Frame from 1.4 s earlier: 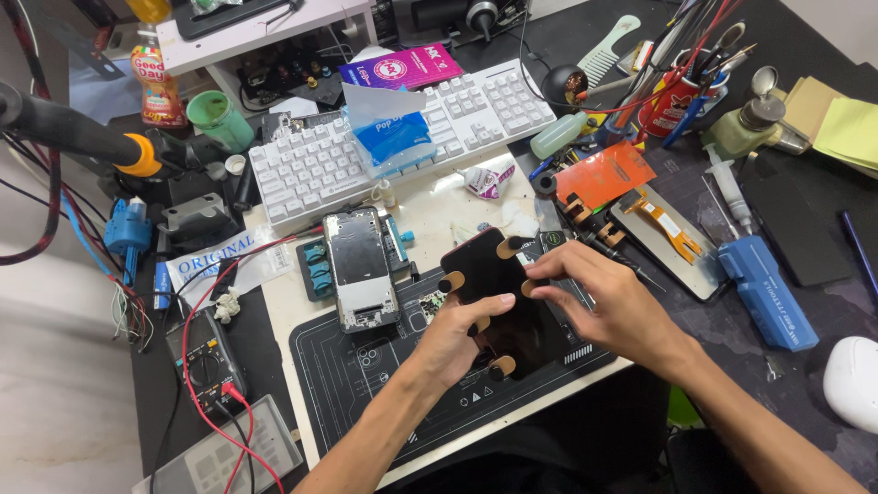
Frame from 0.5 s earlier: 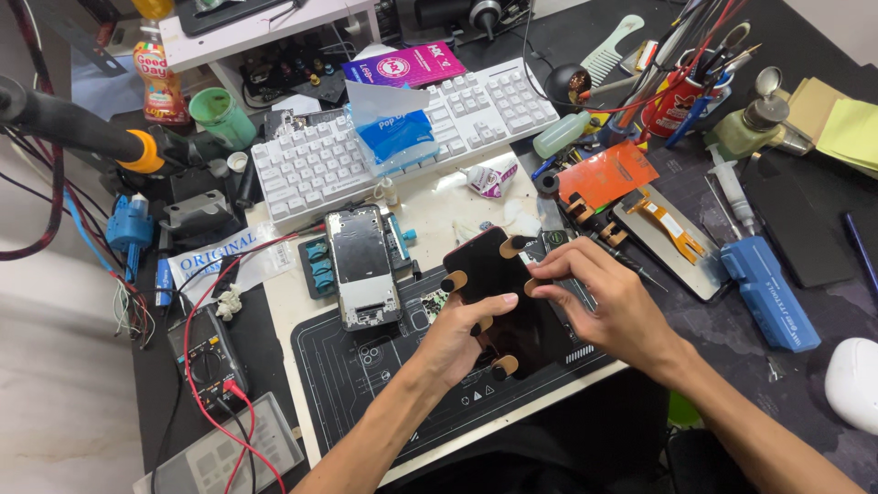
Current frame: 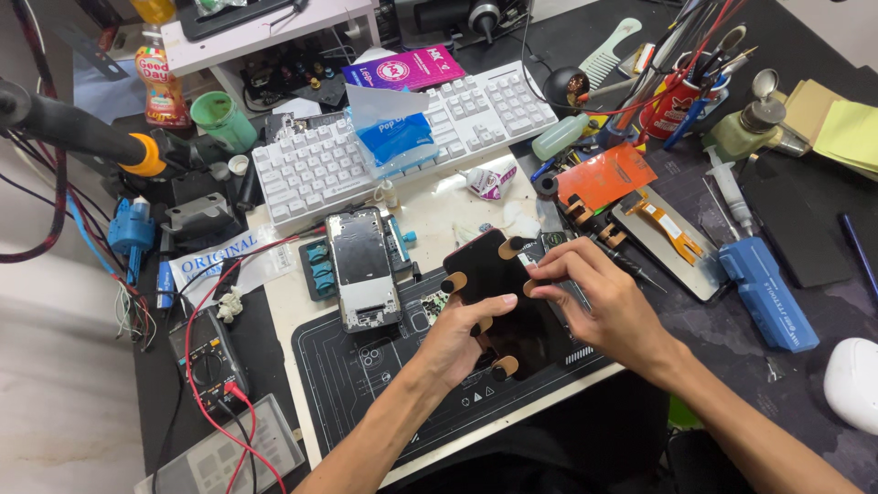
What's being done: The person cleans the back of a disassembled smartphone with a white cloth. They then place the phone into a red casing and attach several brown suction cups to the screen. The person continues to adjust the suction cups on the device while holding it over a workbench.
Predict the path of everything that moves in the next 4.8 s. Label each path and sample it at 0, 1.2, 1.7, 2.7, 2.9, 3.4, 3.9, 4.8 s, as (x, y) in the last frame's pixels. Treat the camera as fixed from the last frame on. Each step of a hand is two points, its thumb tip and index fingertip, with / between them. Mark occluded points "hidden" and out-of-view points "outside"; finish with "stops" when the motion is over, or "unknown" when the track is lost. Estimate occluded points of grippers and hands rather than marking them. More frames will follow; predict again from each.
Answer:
black smartphone in red casing: (505, 305) (482, 265) (477, 257) (469, 254) (471, 255) (473, 258) (477, 260) (470, 257)
brown clamp with black knob: (531, 288) (512, 247) (512, 242) (503, 242) (505, 242) (506, 244) (510, 247) (502, 241)
brown clamp with black knob: (579, 211) (579, 211) (579, 211) (579, 211) (579, 211) (579, 211) (582, 211) (537, 273)
left hand: (509, 301)/(510, 278) (447, 258)/(480, 251) (508, 291)/(519, 262) (499, 290)/(509, 256) (500, 292)/(507, 258) (500, 293)/(507, 256) (506, 296)/(515, 263) (498, 286)/(509, 267)
right hand: (540, 293)/(539, 274) (530, 305)/(519, 300) (530, 303)/(512, 287) (614, 219)/(609, 203) (622, 215)/(620, 203) (608, 234)/(604, 203) (578, 229)/(582, 204) (538, 287)/(532, 265)

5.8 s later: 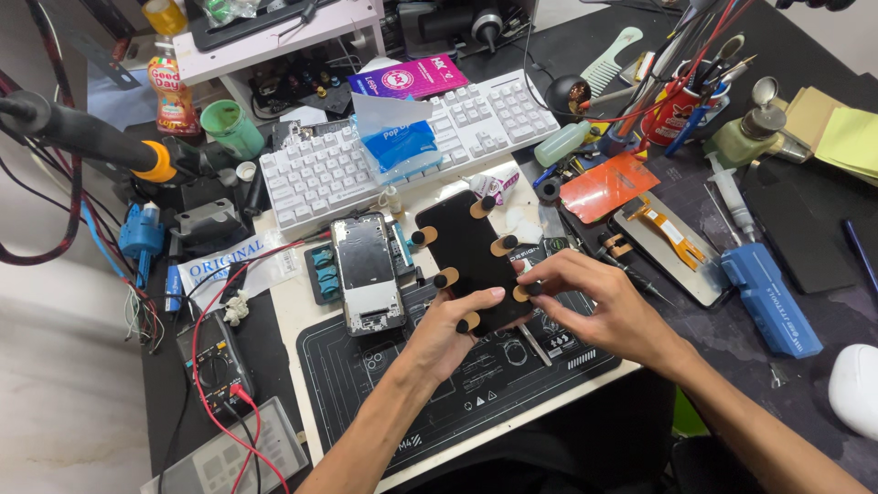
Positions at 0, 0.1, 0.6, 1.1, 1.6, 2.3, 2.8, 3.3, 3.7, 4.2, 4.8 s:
left hand: (501, 294)/(506, 264) (500, 294)/(504, 261) (500, 292)/(507, 262) (503, 296)/(507, 275) (498, 296)/(504, 276) (500, 296)/(507, 277) (505, 299)/(507, 278) (506, 301)/(511, 282) stops
right hand: (540, 307)/(525, 281) (537, 306)/(528, 280) (537, 309)/(528, 276) (534, 306)/(534, 279) (541, 308)/(532, 280) (540, 310)/(532, 283) (537, 304)/(538, 282) stops

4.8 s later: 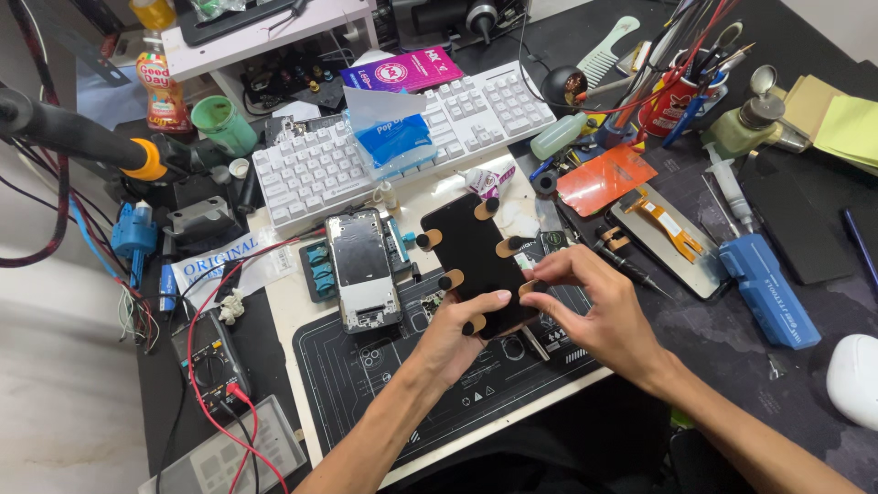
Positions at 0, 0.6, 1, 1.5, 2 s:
brown clamp with black knob: (508, 247) (507, 246) (509, 247) (511, 247) (531, 251)
brown clamp with black knob: (530, 290) (529, 289) (531, 291) (531, 290) (551, 288)
right hand: (528, 301)/(537, 281) (533, 298)/(539, 281) (537, 298)/(539, 281) (530, 297)/(540, 281) (538, 301)/(552, 225)

